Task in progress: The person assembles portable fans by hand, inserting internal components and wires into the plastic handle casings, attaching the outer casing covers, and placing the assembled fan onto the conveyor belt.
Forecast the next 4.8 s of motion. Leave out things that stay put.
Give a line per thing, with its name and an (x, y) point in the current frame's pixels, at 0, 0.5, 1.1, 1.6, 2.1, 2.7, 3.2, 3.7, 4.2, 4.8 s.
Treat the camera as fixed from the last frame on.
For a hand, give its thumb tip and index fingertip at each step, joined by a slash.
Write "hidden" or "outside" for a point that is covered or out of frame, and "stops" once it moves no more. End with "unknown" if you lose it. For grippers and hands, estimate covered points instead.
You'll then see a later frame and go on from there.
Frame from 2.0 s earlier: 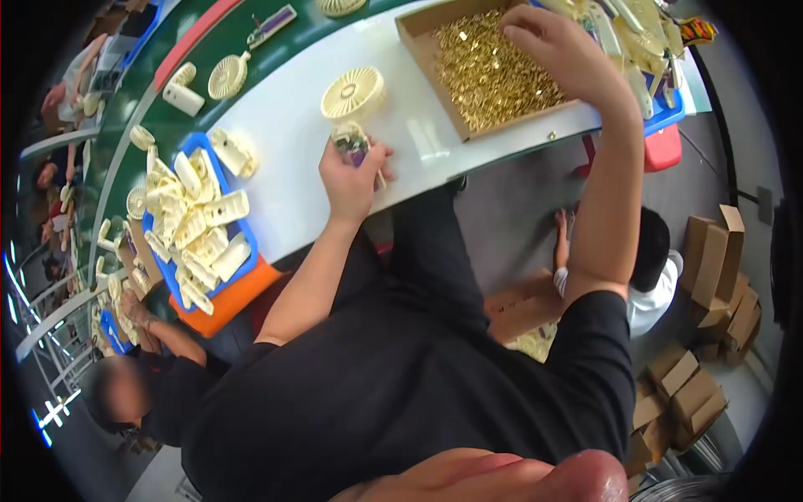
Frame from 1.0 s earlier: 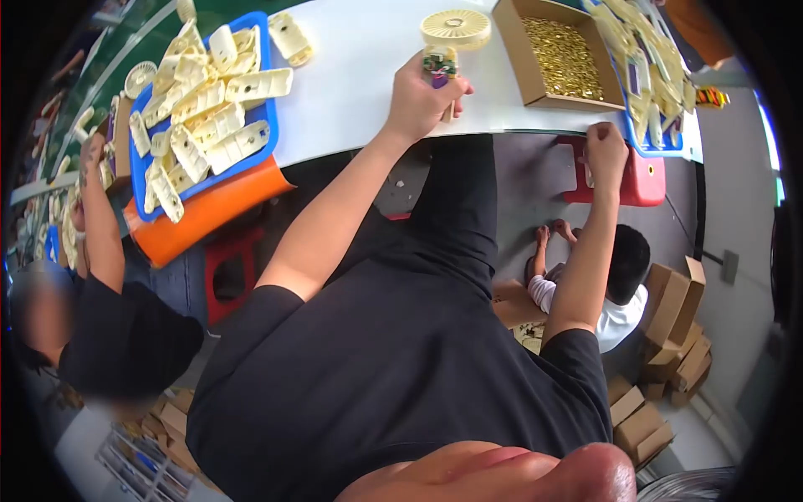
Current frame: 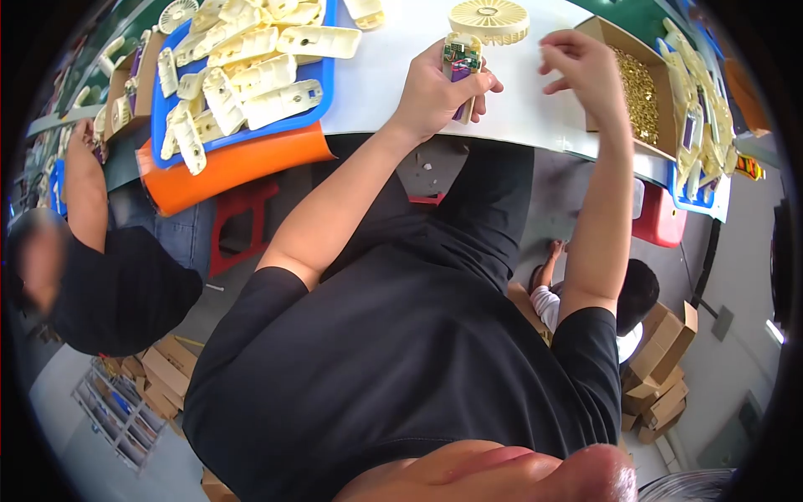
cream portable fan with exposed circuit board and purple battery: (468, 49) (444, 54) (462, 66) (462, 62) (456, 62) stops
small gold cap: hidden (462, 75) (486, 63) (481, 62) (476, 60) stops
left hand: (494, 77)/(485, 68) (463, 85)/(460, 66) (484, 100)/(472, 75) (475, 95)/(468, 71) (466, 90)/(464, 67) (453, 81)/(469, 66) (447, 75)/(468, 67) (447, 72)/(464, 70) (454, 70)/(468, 58) (456, 75)/(462, 66)
right hand: (544, 48)/(540, 44) (469, 82)/(463, 72) (493, 65)/(486, 65) (489, 63)/(485, 65) (476, 62)/(476, 65) (487, 59)/(475, 61) (495, 76)/(494, 64) (484, 77)/(484, 79) (470, 83)/(469, 84) (466, 92)/(465, 79)

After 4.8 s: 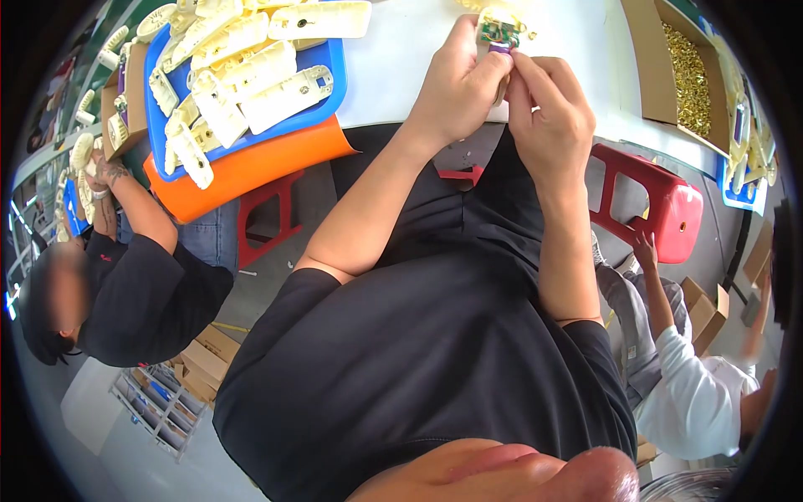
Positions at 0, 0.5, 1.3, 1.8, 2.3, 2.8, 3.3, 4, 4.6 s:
cream portable fan with exposed circuit board and purple battery: (499, 29) (490, 30) (485, 33) (486, 36) (483, 36) (475, 49) (485, 34) (485, 53) (483, 57)
small gold cap: (532, 35) (532, 35) (532, 35) (532, 35) (532, 35) (543, 23) (559, 7) (459, 49) (458, 53)
left hand: (501, 51)/(506, 40) (513, 59)/(504, 45) (493, 68)/(474, 37) (494, 77)/(480, 40) (496, 79)/(474, 41) (547, 4)/(538, 4) (571, 12)/outside (466, 46)/(452, 53) (465, 55)/(452, 59)
right hand: (514, 73)/(513, 57) (539, 69)/(524, 56) (514, 58)/(498, 55) (505, 61)/(496, 63) (500, 60)/(486, 57) (496, 58)/(483, 57) (508, 56)/(489, 48) (508, 73)/(489, 60) (508, 78)/(487, 66)

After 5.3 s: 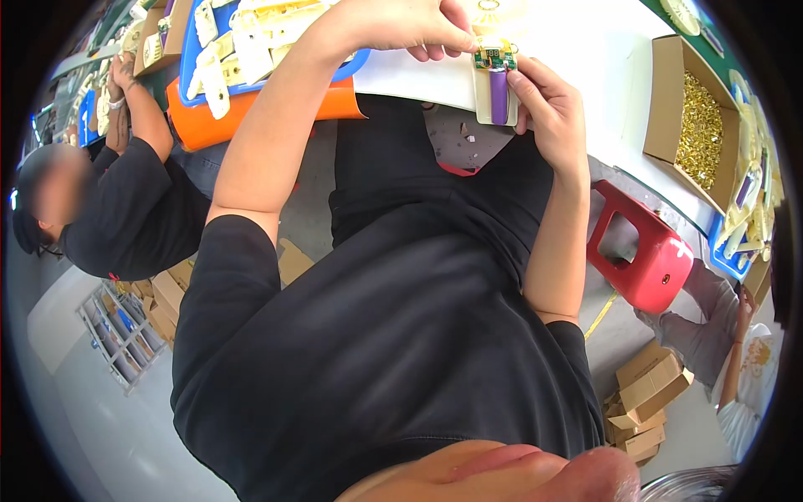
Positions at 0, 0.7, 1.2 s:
left hand: (477, 40)/(462, 44) (471, 42)/(461, 46) (485, 39)/(478, 39)

